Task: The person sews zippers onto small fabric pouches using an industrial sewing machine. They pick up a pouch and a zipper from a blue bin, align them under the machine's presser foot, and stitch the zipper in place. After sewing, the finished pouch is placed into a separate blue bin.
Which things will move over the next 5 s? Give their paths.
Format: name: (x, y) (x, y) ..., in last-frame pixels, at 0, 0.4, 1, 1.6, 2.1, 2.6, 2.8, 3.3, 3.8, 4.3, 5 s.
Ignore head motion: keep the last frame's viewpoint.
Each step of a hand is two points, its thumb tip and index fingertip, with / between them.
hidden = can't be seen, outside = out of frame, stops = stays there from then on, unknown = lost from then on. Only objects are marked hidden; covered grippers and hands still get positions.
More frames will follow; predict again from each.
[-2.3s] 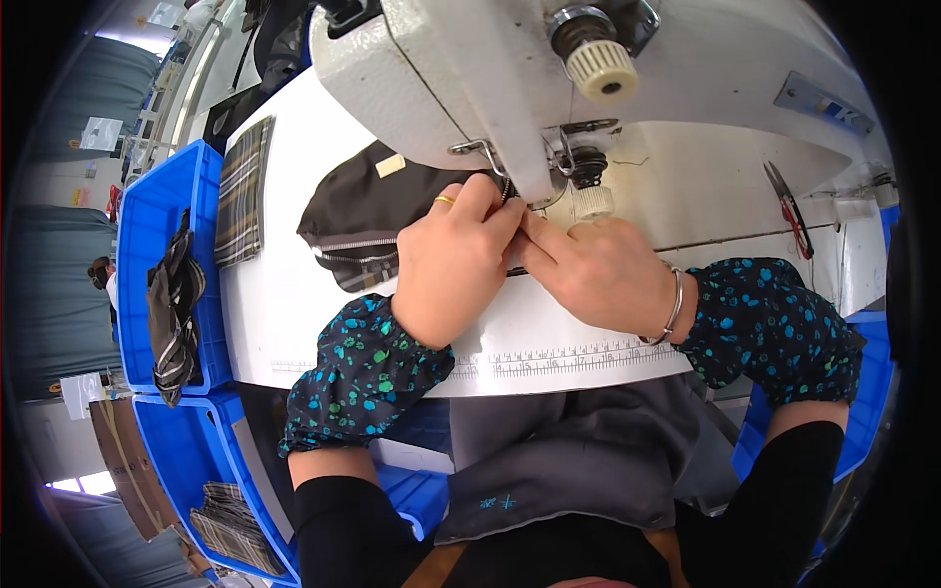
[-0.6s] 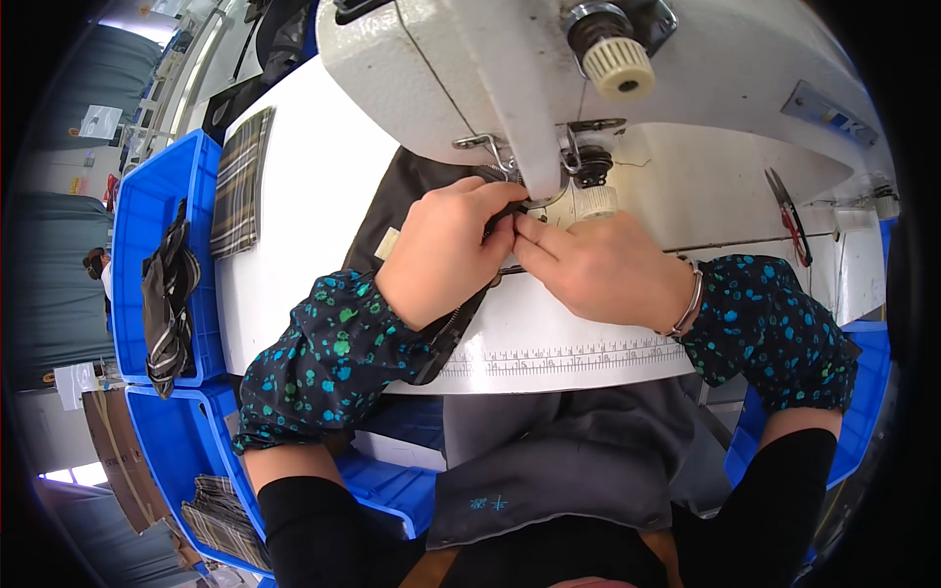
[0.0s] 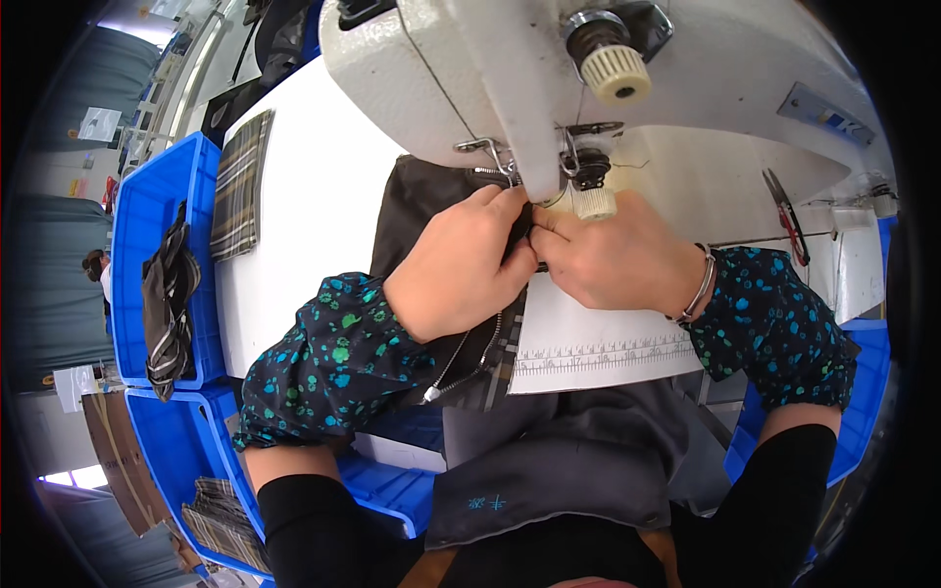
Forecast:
dark brown and plaid zippered pouch: (453, 282) (456, 286) (466, 293) (467, 293) (462, 272) (462, 269) (463, 270) (459, 243) (461, 235) (450, 230) (461, 215)
left hand: (519, 244)/(524, 209) (472, 230)/(451, 232) (494, 266)/(502, 231) (493, 271)/(534, 238) (505, 242)/(525, 211) (500, 290)/(532, 259) (503, 288)/(535, 257) (507, 234)/(527, 217) (484, 228)/(482, 210) (391, 154)/(372, 154) (485, 258)/(525, 216)
right hand: (556, 258)/(558, 250) (558, 251)/(562, 245) (551, 288)/(553, 277) (562, 326)/(562, 302) (554, 304)/(548, 275) (567, 338)/(562, 307) (566, 343)/(559, 311) (554, 290)/(550, 266) (543, 251)/(545, 226) (551, 298)/(551, 292) (572, 245)/(578, 240)

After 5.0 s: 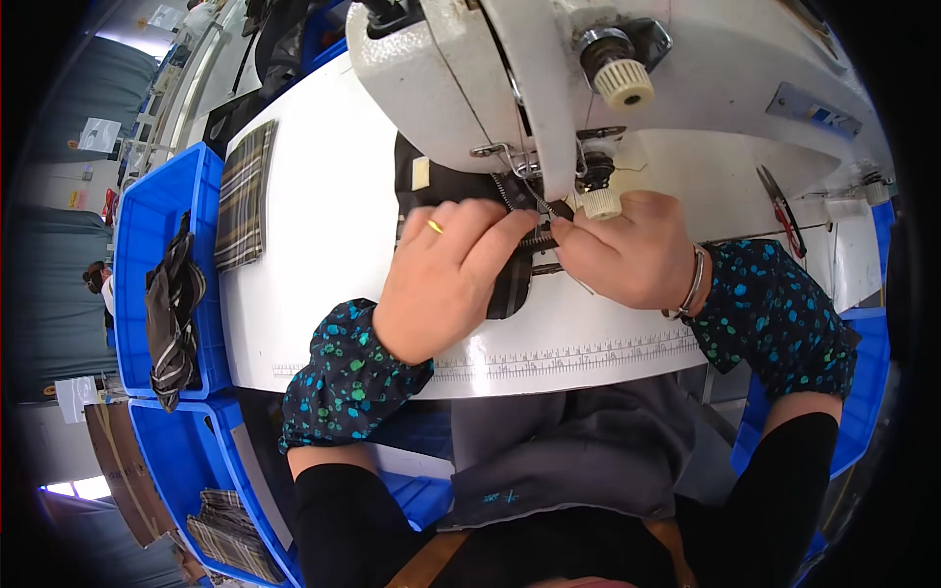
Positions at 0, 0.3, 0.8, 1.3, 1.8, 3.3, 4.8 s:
dark brown and plaid zippered pouch: (468, 220) (464, 225) (467, 238) (467, 236) (468, 234) (440, 179) (426, 197)
left hand: (492, 262)/(530, 220) (493, 274)/(529, 239) (502, 282)/(523, 260) (497, 304)/(519, 273) (514, 311)/(539, 286) (495, 230)/(504, 202) (510, 232)/(525, 193)
right hand: (576, 247)/(582, 242) (570, 262)/(577, 256) (559, 276)/(576, 244) (591, 293)/(579, 265) (575, 329)/(564, 297) (557, 283)/(528, 233) (557, 251)/(541, 228)

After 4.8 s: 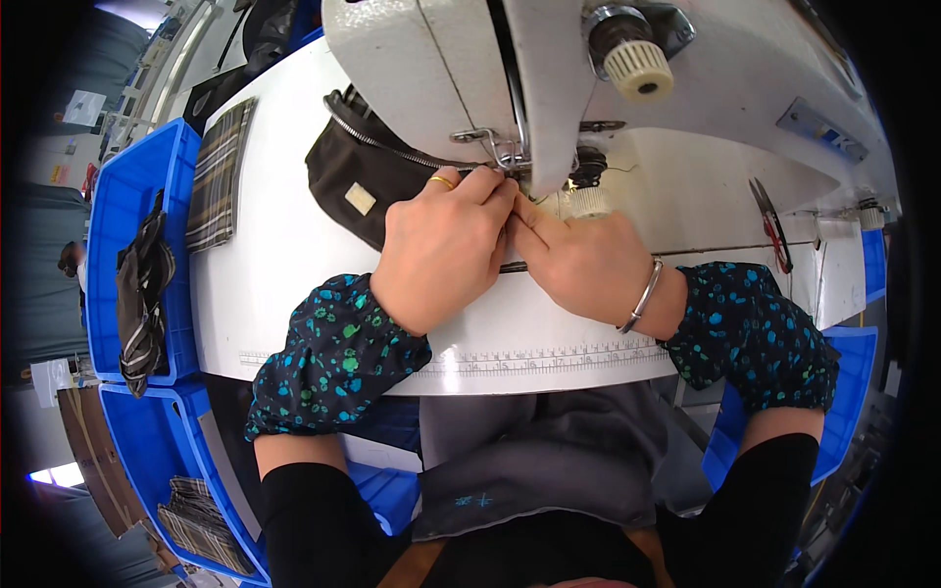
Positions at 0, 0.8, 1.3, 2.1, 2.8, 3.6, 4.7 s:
dark brown and plaid zippered pouch: (404, 184) (399, 206) (402, 208) (402, 229) (406, 229) (402, 229) (397, 219)
left hand: (489, 225)/(508, 186) (498, 241)/(506, 199) (467, 251)/(495, 197) (483, 247)/(504, 220) (426, 246)/(470, 186) (479, 241)/(499, 208) (492, 230)/(511, 194)
right hand: (537, 247)/(522, 222) (536, 267)/(524, 253) (532, 261)/(512, 241) (519, 292)/(517, 268) (530, 275)/(528, 252) (537, 284)/(529, 256) (536, 272)/(539, 251)

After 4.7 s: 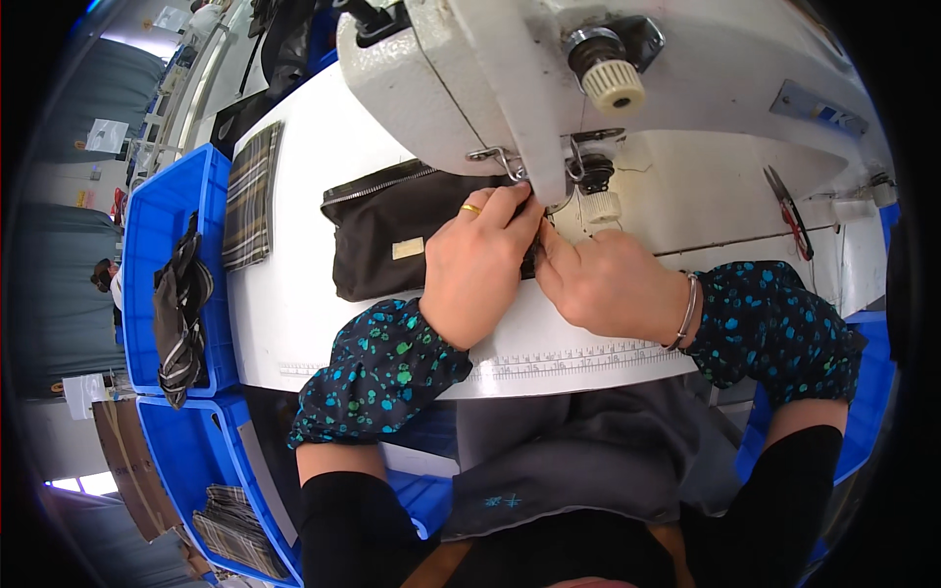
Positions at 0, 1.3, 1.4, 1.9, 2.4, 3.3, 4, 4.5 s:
dark brown and plaid zippered pouch: (426, 232) (428, 227) (427, 225) (429, 225) (431, 224) (417, 209) (468, 281) (465, 280)
left hand: (518, 237)/(534, 202) (523, 238)/(533, 207) (520, 232)/(530, 201) (510, 243)/(526, 217) (513, 248)/(528, 226) (512, 214)/(524, 192) (504, 237)/(522, 199) (504, 240)/(515, 215)
right hand: (562, 276)/(564, 255) (565, 278)/(554, 247) (563, 274)/(551, 240) (565, 281)/(547, 245) (565, 296)/(553, 263) (566, 288)/(553, 264) (548, 290)/(530, 262) (546, 290)/(528, 259)

